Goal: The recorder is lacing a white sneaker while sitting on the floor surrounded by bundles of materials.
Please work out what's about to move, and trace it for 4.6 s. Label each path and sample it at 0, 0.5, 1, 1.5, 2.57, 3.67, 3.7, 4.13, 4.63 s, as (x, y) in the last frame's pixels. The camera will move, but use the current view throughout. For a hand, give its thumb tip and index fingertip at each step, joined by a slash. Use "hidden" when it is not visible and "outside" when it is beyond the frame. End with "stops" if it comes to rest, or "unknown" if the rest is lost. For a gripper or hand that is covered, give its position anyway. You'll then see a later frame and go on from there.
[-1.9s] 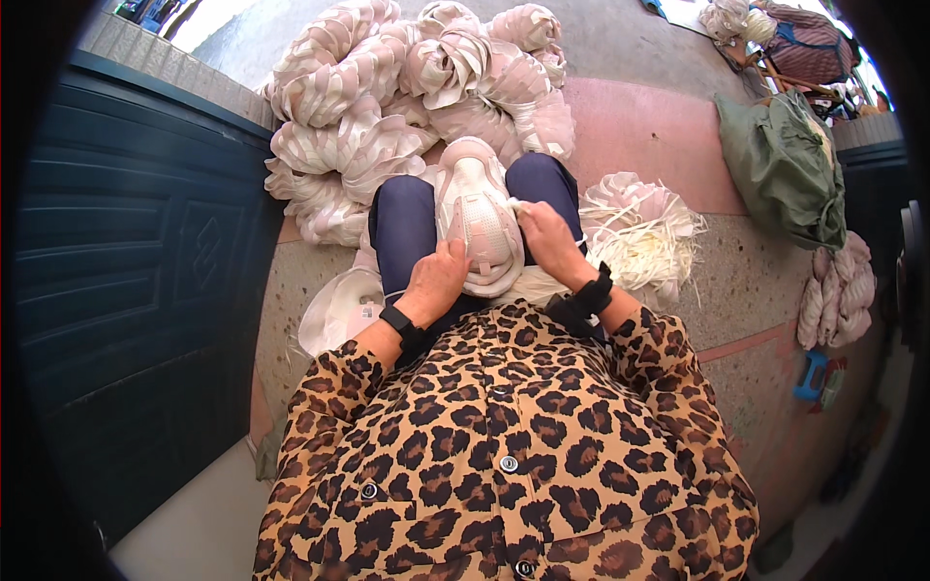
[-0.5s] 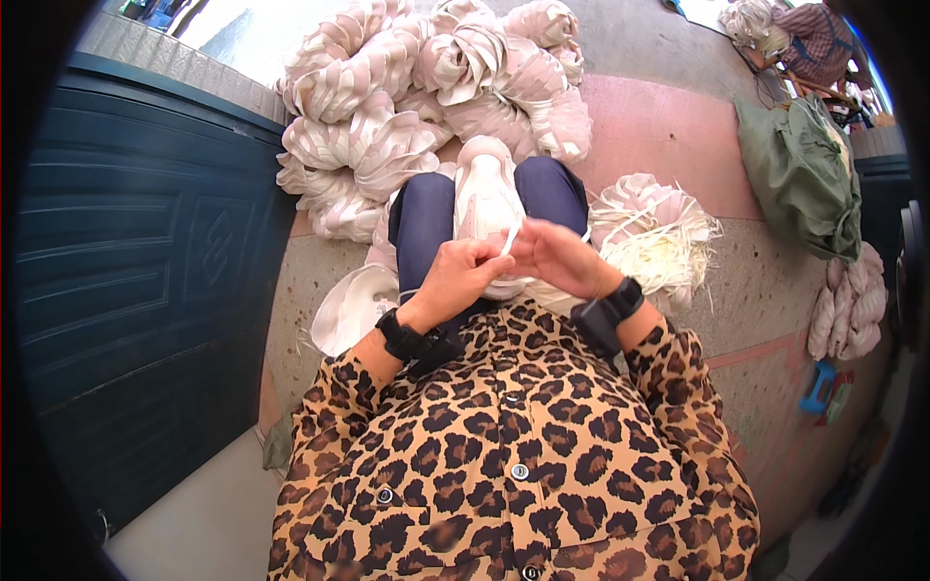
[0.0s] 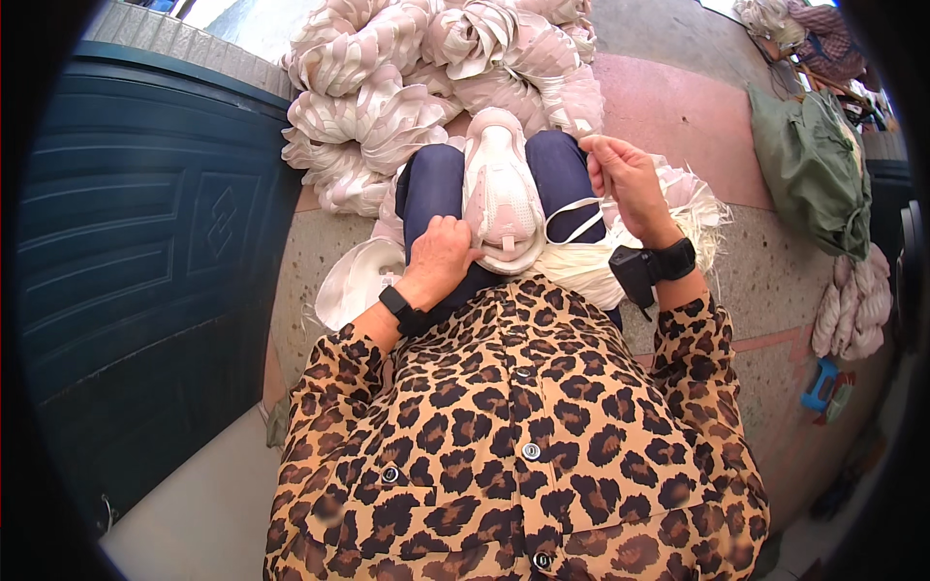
white shoelace: (575, 212) (558, 215) (545, 220) (548, 220) (551, 216) (499, 169) stops
left hand: (478, 253)/(462, 238) (370, 182)/(373, 196) (483, 241)/(466, 231) (413, 188)/(413, 193) (496, 169)/(488, 167) (494, 168)/(485, 165) (493, 169)/(484, 164) (491, 172)/(484, 169) (186, 232)/(188, 228)
right hand: (599, 137)/(581, 143) (546, 182)/(542, 180) (527, 187)/(527, 184) (525, 175)/(527, 172) (525, 163)/(526, 165) (512, 168)/(514, 167) (512, 167)/(513, 167) (508, 160)/(501, 151) (727, 162)/(717, 152)

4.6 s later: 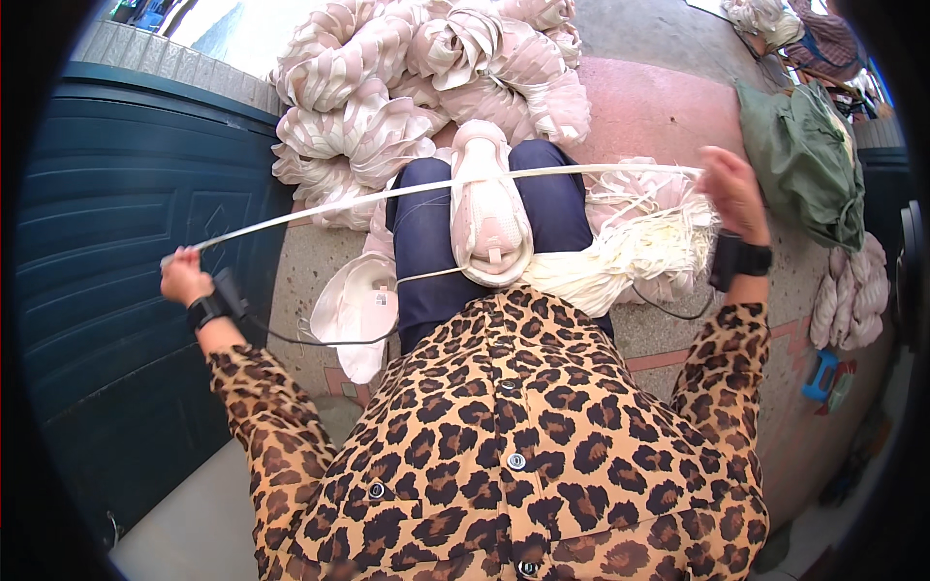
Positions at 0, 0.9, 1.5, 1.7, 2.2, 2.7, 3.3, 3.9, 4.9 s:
white shoelace: (480, 179) (486, 182) (478, 181) (477, 181) (482, 179) (487, 186) (481, 185) (472, 183) (498, 174)
left hand: (180, 252)/(182, 248) (458, 195)/(459, 197) (455, 182)/(451, 184) (458, 186)/(452, 186) (478, 203)/(458, 196) (469, 200)/(473, 195) (464, 198)/(468, 188) (461, 200)/(463, 188) (514, 200)/(513, 190)
right hand: (714, 164)/(704, 154) (520, 190)/(521, 191) (516, 179)/(514, 178) (511, 182)/(509, 180) (509, 192)/(517, 186) (523, 185)/(518, 184) (514, 196)/(509, 189) (476, 196)/(484, 191) (525, 176)/(516, 184)

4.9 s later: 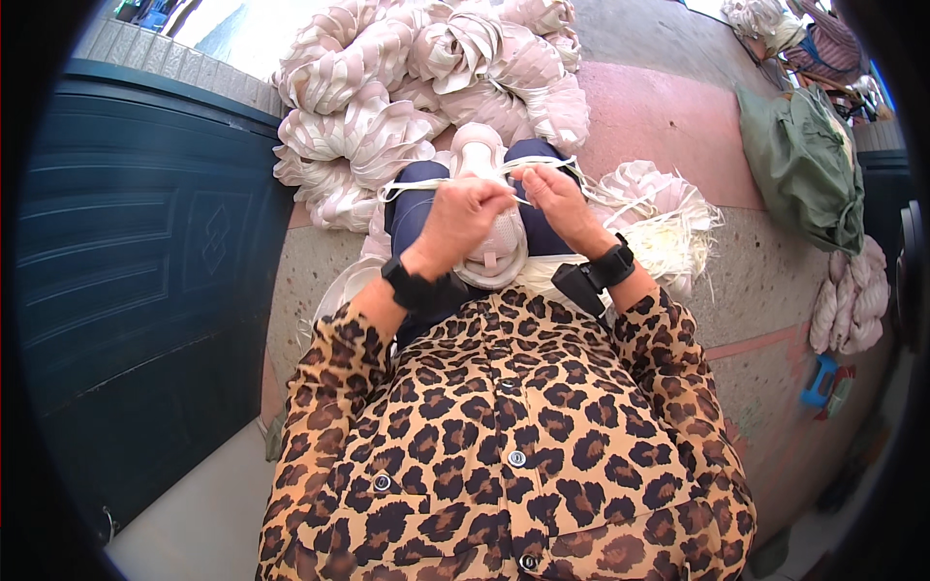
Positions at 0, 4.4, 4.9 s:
white shoelace: (494, 177) (516, 86) (483, 190)
left hand: (510, 203)/(508, 193) (463, 149)/(468, 162) (197, 229)/(207, 237)

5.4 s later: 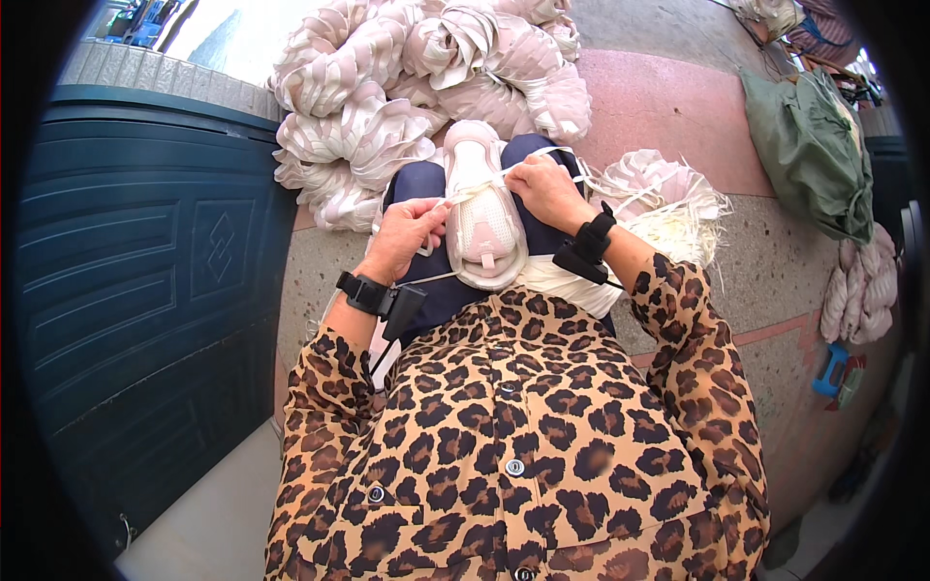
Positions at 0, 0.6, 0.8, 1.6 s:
left hand: (445, 203)/(454, 213) (440, 207)/(440, 209) (440, 199)/(438, 199) (457, 217)/(451, 209)

